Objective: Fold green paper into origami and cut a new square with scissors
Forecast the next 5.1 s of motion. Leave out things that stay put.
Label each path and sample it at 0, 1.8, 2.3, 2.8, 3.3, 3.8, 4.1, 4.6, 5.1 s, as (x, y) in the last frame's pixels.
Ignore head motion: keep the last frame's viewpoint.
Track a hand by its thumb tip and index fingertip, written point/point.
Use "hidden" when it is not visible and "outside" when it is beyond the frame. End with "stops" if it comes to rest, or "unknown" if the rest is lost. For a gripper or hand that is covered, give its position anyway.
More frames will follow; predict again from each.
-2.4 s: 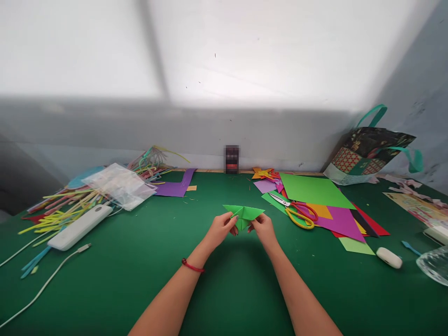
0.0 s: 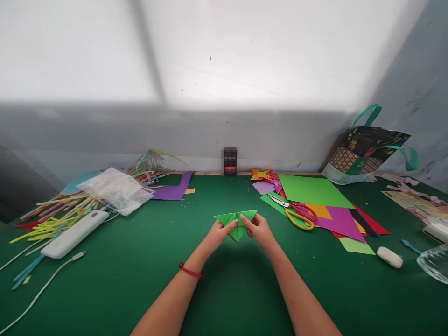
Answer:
folded green origami paper: (237, 223) (255, 218) (248, 207) (238, 217) (240, 222) (239, 226) (236, 231) (237, 225) (236, 223)
left hand: (240, 221)/(243, 223) (219, 202)/(228, 207) unknown
right hand: (240, 216)/(246, 223) (257, 207)/(254, 214) (251, 219)/(253, 199) (243, 215)/(241, 218) (239, 218)/(244, 229) (241, 218)/(249, 228) (239, 219)/(245, 230) (241, 220)/(244, 225) (236, 223)/(239, 228)

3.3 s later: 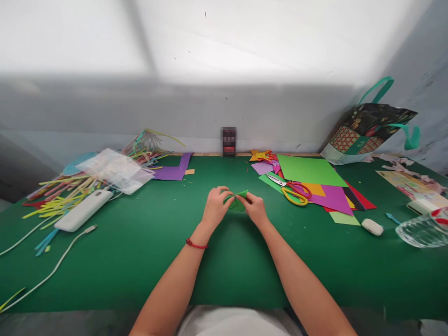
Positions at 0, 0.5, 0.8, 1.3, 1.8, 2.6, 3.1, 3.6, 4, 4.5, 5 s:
left hand: (233, 198)/(233, 197) (238, 197)/(228, 207) (237, 201)/(231, 208) (236, 197)/(229, 208) (235, 197)/(231, 208) (233, 193)/(227, 210) (234, 193)/(229, 210) (239, 198)/(234, 213) (239, 199)/(234, 214) (242, 201)/(237, 215) (244, 203)/(240, 219)

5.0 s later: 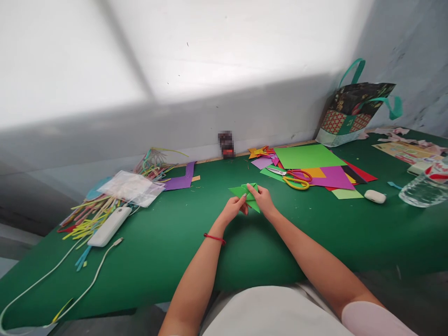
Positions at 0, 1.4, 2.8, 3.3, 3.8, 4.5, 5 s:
folded green origami paper: (246, 195) (248, 196) (240, 198) (238, 199) (241, 199) (245, 207) (241, 207)
left hand: (248, 194)/(248, 210) (248, 197)/(248, 207) (240, 187)/(245, 205) (239, 188)/(243, 202) (241, 186)/(245, 200) (246, 193)/(247, 196) (243, 193)/(243, 198)
right hand: (246, 184)/(253, 195) (243, 189)/(248, 192) (245, 185)/(251, 196) (243, 189)/(250, 200) (242, 189)/(248, 200) (243, 189)/(251, 200) (241, 191)/(248, 203)

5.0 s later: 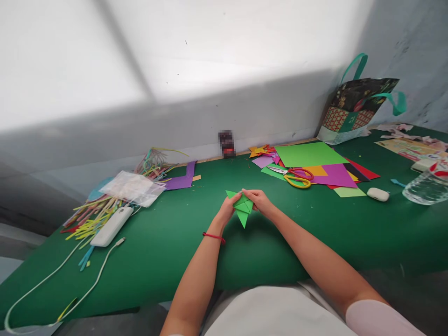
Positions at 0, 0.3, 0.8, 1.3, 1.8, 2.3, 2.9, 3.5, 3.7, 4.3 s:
folded green origami paper: (242, 206) (241, 206) (243, 192) (243, 194) (244, 189) (237, 180) (250, 181) (249, 184) stops
left hand: (243, 192)/(244, 196) (243, 191)/(244, 196) (244, 190)/(245, 200) (242, 192)/(243, 202) (244, 190)/(243, 193) (236, 190)/(237, 182) (236, 192)/(237, 181) (237, 194)/(240, 181) (239, 195)/(248, 190) (243, 194)/(244, 194)
right hand: (242, 190)/(248, 202) (242, 190)/(249, 202) (247, 182)/(254, 196) (249, 182)/(257, 201) (249, 181)/(254, 192) (237, 195)/(237, 181) (248, 179)/(256, 188) (248, 183)/(255, 188) (248, 184)/(252, 189) (244, 186)/(249, 189)

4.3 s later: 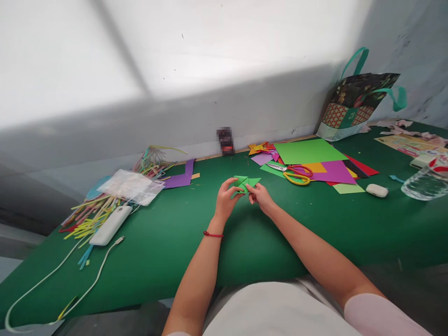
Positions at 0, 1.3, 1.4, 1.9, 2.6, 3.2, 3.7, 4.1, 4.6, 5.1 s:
folded green origami paper: (245, 183) (229, 184) (229, 183) (231, 183) (246, 185) (245, 186) (244, 185) stops
left hand: (242, 191)/(243, 192) (222, 180)/(224, 184) (222, 179)/(224, 185) (223, 179)/(225, 185) (243, 194)/(249, 190) (245, 194)/(248, 192) (246, 194)/(248, 192) (234, 190)/(242, 188) (239, 190)/(239, 192) (237, 185)/(235, 189)

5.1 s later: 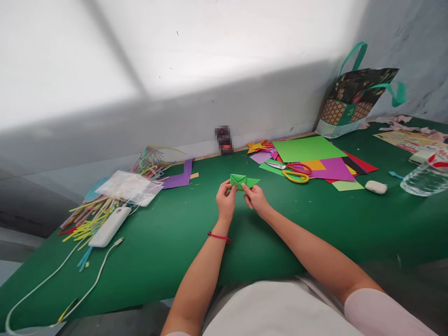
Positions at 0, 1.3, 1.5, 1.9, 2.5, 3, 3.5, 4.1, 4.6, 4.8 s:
left hand: (235, 185)/(234, 189) (236, 184)/(239, 186) (240, 186)/(239, 186) (236, 185)/(240, 179) (239, 186)/(241, 182) (237, 184)/(238, 184) (241, 187)/(237, 179) (233, 183)/(233, 187) (243, 190)/(242, 184) (237, 186)/(245, 183)
right hand: (240, 183)/(240, 190) (238, 187)/(246, 188) (238, 188)/(244, 189) (245, 180)/(243, 184) (247, 179)/(245, 184) (246, 180)/(243, 186) (246, 179)/(249, 190) (241, 185)/(246, 186) (242, 183)/(250, 187) (245, 181)/(250, 184)

